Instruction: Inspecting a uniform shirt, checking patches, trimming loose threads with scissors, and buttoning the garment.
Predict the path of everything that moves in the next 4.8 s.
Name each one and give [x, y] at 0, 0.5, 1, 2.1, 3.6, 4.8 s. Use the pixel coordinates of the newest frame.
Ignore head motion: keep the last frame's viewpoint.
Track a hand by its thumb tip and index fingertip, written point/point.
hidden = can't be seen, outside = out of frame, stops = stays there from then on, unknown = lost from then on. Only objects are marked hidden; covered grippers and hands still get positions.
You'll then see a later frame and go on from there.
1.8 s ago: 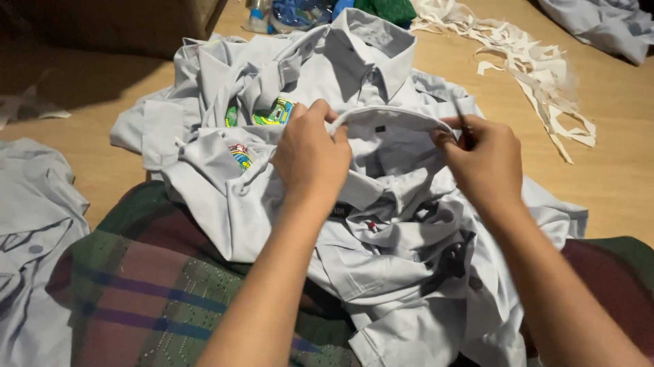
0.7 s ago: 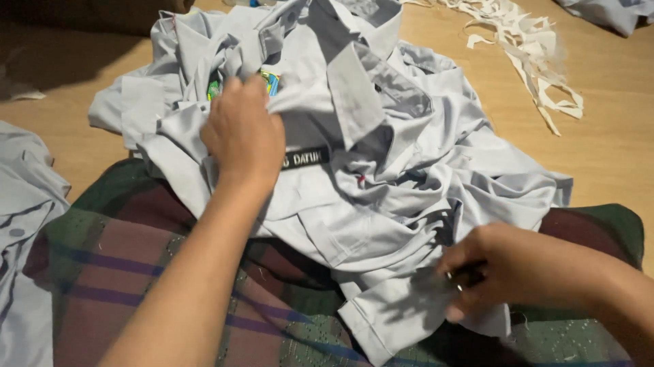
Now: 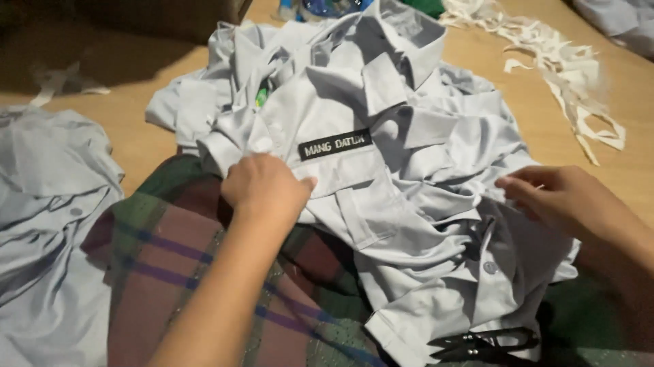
light grey uniform shirt with name tag: [393, 194] [397, 195] [405, 185] [415, 149] [359, 81] [366, 122]
left hand: [310, 179]/[263, 172] [289, 188]/[242, 192] [268, 92]/[267, 85] [243, 81]/[241, 90] [211, 86]/[210, 83] [301, 77]/[303, 39]
right hand: [500, 187]/[495, 198] [468, 232]/[484, 228] [486, 202]/[505, 193] [630, 69]/[596, 76] [505, 143]/[525, 108] [405, 91]/[415, 49]

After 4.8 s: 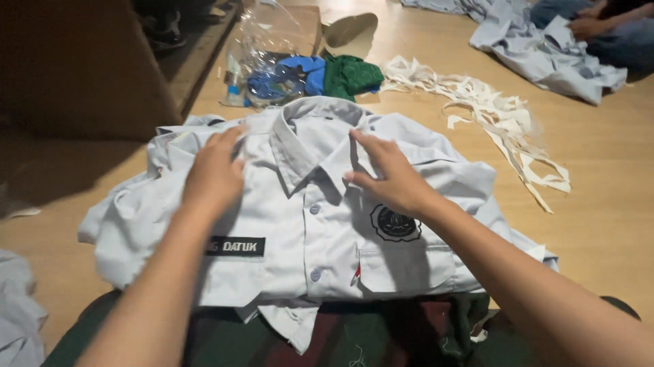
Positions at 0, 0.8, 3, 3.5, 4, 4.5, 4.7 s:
left hand: [242, 168]/[240, 131] [256, 141]/[218, 124] [267, 243]/[263, 216] [272, 242]/[267, 218] [372, 274]/[377, 257] [425, 250]/[419, 235] [414, 234]/[410, 232]
right hand: [349, 175]/[354, 131] [350, 199]/[372, 146] [383, 92]/[383, 90] unknown

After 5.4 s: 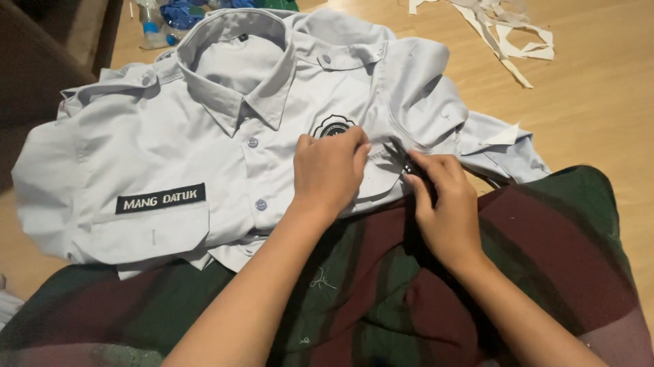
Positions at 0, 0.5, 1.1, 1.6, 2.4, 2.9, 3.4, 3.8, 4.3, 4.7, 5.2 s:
black thread snips: [407, 165] [410, 163] [389, 161] [388, 164] [421, 143] [423, 151] [369, 179] [366, 183] [349, 173] [373, 171] [388, 138]
left hand: [365, 149]/[362, 151] [368, 150]/[364, 152] [366, 143]/[361, 149] [366, 143]/[360, 149] [325, 176]/[321, 197] [341, 171]/[340, 163] [326, 158]/[326, 163] [331, 164]/[331, 167] [328, 162]/[330, 166] [321, 151]/[326, 166] [341, 163]/[337, 166]
right hand: [408, 175]/[408, 149] [412, 177]/[413, 150] [407, 184]/[398, 159] [405, 183]/[395, 164] [421, 156]/[423, 136] [398, 157]/[386, 165] [361, 194]/[366, 167] [363, 196]/[365, 172] [361, 187]/[354, 171] [367, 180]/[367, 162] [392, 144]/[392, 138]

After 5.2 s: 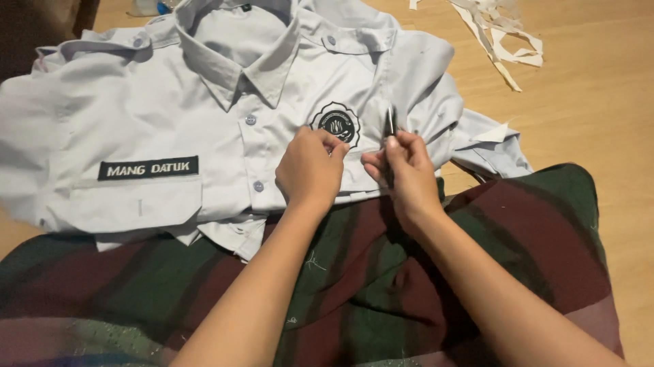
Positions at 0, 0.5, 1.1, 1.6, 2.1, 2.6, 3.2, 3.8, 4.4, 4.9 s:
black thread snips: [390, 131] [369, 150] [359, 149] [360, 150] [360, 151] [358, 150] [358, 152] [358, 152] [353, 148] [358, 146]
left hand: [341, 150]/[337, 153] [333, 154]/[325, 150] [337, 167]/[328, 137] [336, 167]/[327, 138] [335, 168]/[328, 138] [335, 167]/[328, 138] [336, 169]/[326, 138] [335, 169]/[326, 139] [335, 169]/[324, 147] [334, 155]/[328, 153]
right hand: [394, 136]/[394, 131] [375, 161]/[364, 142] [375, 158]/[362, 145] [377, 160]/[362, 145] [377, 160]/[362, 145] [374, 158]/[360, 143] [372, 158]/[359, 144] [371, 160]/[360, 144] stops

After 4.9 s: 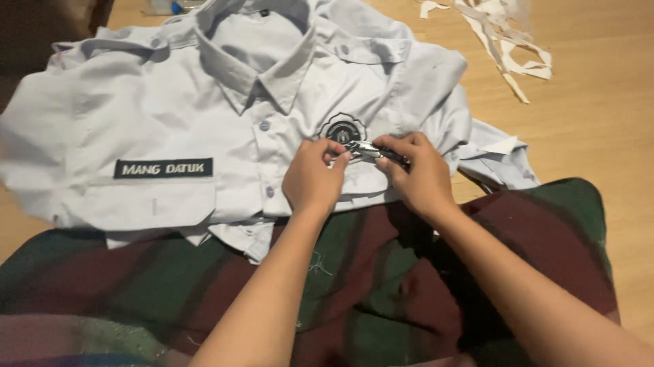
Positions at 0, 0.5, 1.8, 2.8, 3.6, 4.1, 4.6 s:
black thread snips: [374, 152] [391, 127] [384, 145] [371, 158] [368, 158] [369, 159] [376, 157]
left hand: [349, 160]/[342, 158] [341, 157]/[340, 161] [345, 145]/[345, 140] [350, 179]/[345, 159] stops
right hand: [383, 165]/[377, 146] [386, 143]/[386, 115] [388, 157]/[387, 136] [383, 168]/[376, 151] [382, 167]/[374, 148] [384, 168]/[372, 149] [385, 165]/[376, 145]

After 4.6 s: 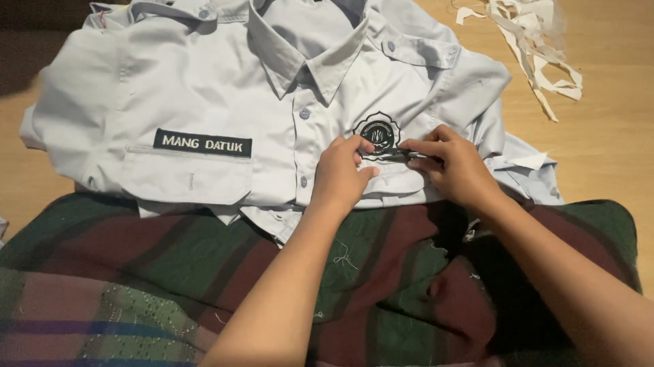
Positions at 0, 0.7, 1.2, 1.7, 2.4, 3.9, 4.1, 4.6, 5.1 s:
black thread snips: [403, 155] [398, 146] [411, 140] [411, 144] [407, 148] [455, 143] [496, 129] [385, 156] [426, 178]
left hand: [373, 174]/[370, 155] [376, 173]/[372, 155] [383, 156]/[380, 160] [384, 153]/[377, 157] [382, 148]/[377, 154] [365, 143]/[366, 144] [360, 157]/[348, 140] [319, 231]/[328, 214] [200, 170]/[208, 148]
right hand: [411, 165]/[404, 144] [409, 160]/[405, 138] [420, 156]/[421, 133] [421, 159]/[419, 138] [419, 160]/[416, 142] [449, 153]/[447, 132] [487, 145]/[491, 128] [378, 169]/[375, 151] [399, 165]/[397, 186]

